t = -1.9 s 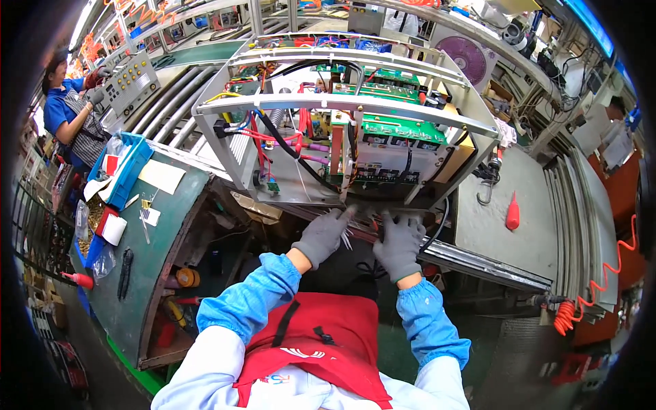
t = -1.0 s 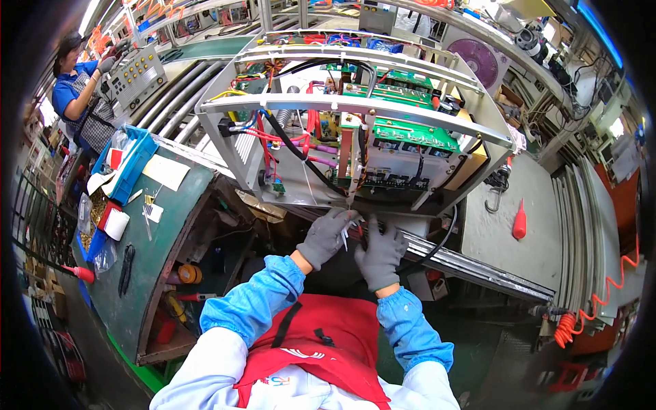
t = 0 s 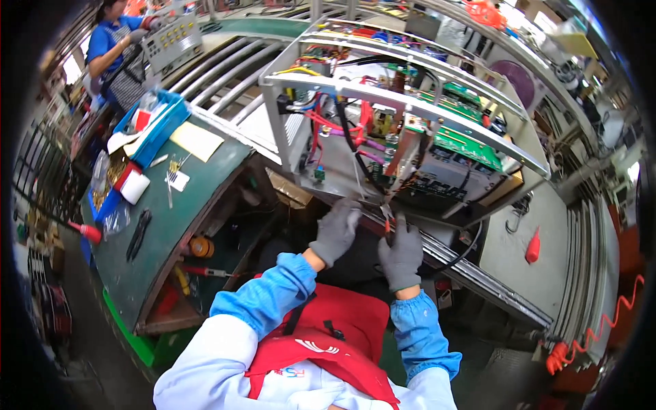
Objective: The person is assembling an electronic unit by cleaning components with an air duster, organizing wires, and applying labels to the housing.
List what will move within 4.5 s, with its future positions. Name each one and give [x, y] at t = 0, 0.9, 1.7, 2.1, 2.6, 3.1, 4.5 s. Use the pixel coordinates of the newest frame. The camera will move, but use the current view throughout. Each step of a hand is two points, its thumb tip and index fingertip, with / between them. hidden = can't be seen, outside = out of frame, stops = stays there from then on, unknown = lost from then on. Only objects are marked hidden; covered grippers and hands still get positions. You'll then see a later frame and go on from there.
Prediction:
orange and black cutting pliers: [388, 222] [361, 188] [370, 150] [366, 150] [365, 145] [365, 154] [484, 298]
white cable tie offcuts: [379, 224] [350, 207] hidden hidden [342, 120] [338, 106] hidden
left hand: [355, 212]/[356, 204] [355, 189]/[363, 177] [335, 129]/[335, 115] [340, 136]/[344, 119] [343, 130]/[348, 119] [352, 122]/[362, 121] [220, 111]/[216, 92]
right hand: [384, 238]/[401, 211] [353, 198]/[375, 172] [356, 175]/[382, 151] [359, 170]/[382, 159] [357, 163]/[382, 152] [361, 174]/[379, 146] [470, 301]/[484, 288]

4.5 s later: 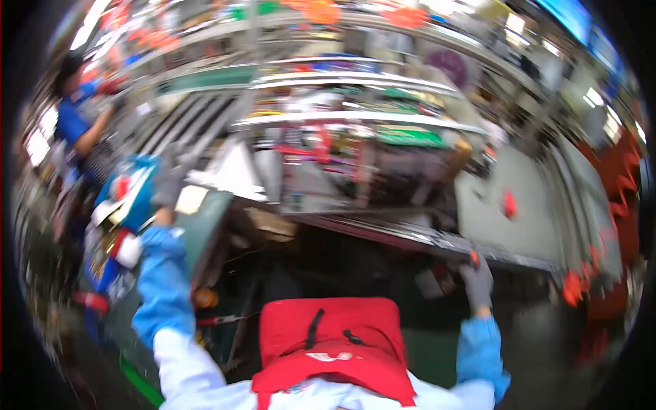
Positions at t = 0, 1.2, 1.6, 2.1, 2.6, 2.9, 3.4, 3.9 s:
red squeeze bottle with long nozzle: [509, 204] [526, 177] [342, 170] [334, 135] [333, 130] stops
orange and black cutting pliers: [475, 258] [488, 229] stops
left hand: [190, 166]/[181, 150] [259, 101]/[257, 99] [263, 114]/[260, 104] [267, 125]/[259, 106] [268, 122]/[260, 106] [271, 121]/[264, 104] stops
right hand: [464, 267]/[473, 251] [534, 199]/[545, 184] [347, 184]/[347, 159] [334, 152]/[335, 144] [332, 146]/[335, 138] stops

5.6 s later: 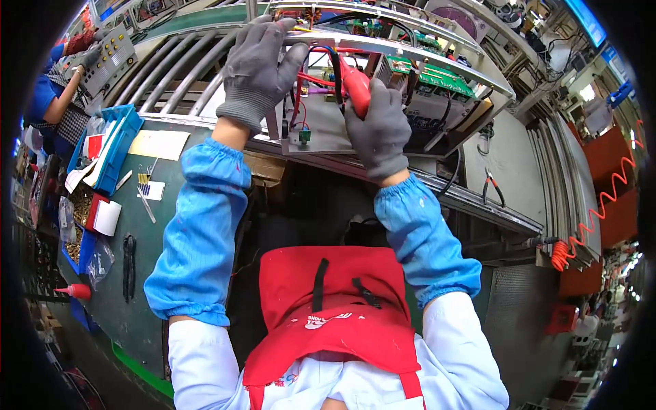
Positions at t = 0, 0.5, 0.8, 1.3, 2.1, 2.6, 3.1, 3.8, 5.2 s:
red squeeze bottle with long nozzle: [356, 87] [478, 32] outside outside [352, 39] [353, 43] outside [327, 6] [330, 16]
left hand: [301, 45]/[292, 25] [299, 57]/[290, 32] [305, 72]/[296, 46] [295, 78]/[298, 49] [301, 78]/[299, 62] [295, 77]/[282, 70] [294, 86]/[299, 65] [294, 67]/[292, 58] [299, 66]/[292, 58]
right hand: [351, 103]/[374, 81] [491, 48]/[510, 21] outside outside [350, 50]/[361, 26] [350, 52]/[362, 31] outside [330, 2]/[335, 1] [334, 14]/[334, 12]

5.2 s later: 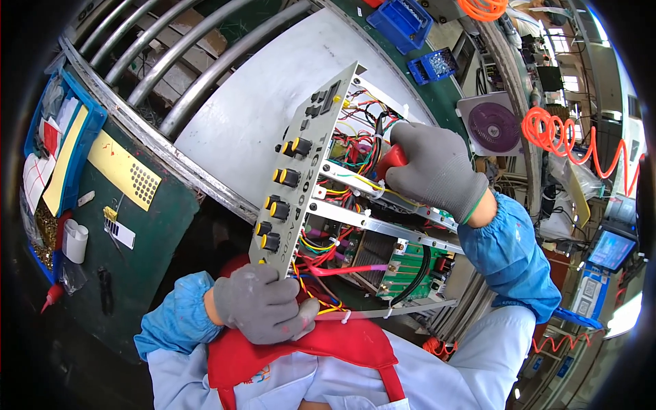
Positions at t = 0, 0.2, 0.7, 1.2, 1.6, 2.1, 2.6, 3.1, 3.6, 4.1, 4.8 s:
red squeeze bottle with long nozzle: [393, 160] [390, 160] [388, 159] [388, 158] [419, 159] [463, 214] [450, 206] [463, 241] [454, 319] [405, 326] [330, 319]
left hand: [308, 315]/[307, 302] [307, 315]/[307, 301] [305, 312]/[307, 300] [306, 311]/[308, 300] [306, 310]/[309, 301] [302, 309]/[311, 304] [303, 310]/[310, 302] [300, 309]/[307, 303] [308, 311]/[313, 299] [299, 303]/[305, 305] [262, 297]/[258, 297]
right hand: [397, 170]/[402, 150] [397, 168]/[402, 152] [392, 169]/[398, 154] [394, 169]/[401, 154] [424, 164]/[432, 148] [463, 228]/[482, 202] [451, 218]/[466, 198] [462, 255]/[486, 234] [462, 346]/[474, 308] [406, 355]/[423, 316] [327, 326]/[345, 319]

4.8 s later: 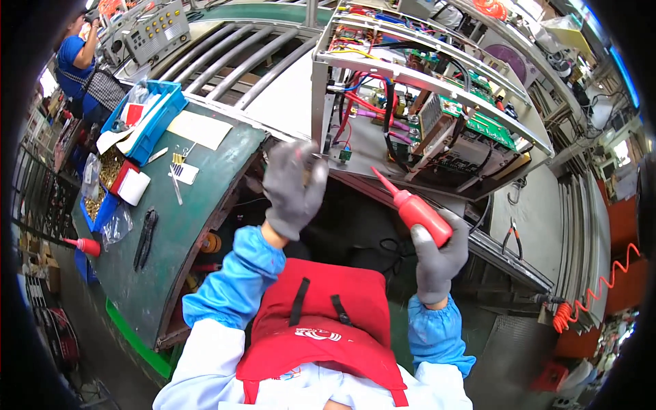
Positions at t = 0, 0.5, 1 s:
red squeeze bottle with long nozzle: [420, 215] [394, 182] [354, 173]
left hand: [320, 160]/[313, 145] [318, 175]/[308, 159] [318, 175]/[309, 159]
right hand: [419, 228]/[439, 214] [391, 190]/[409, 177] [351, 182]/[364, 167]

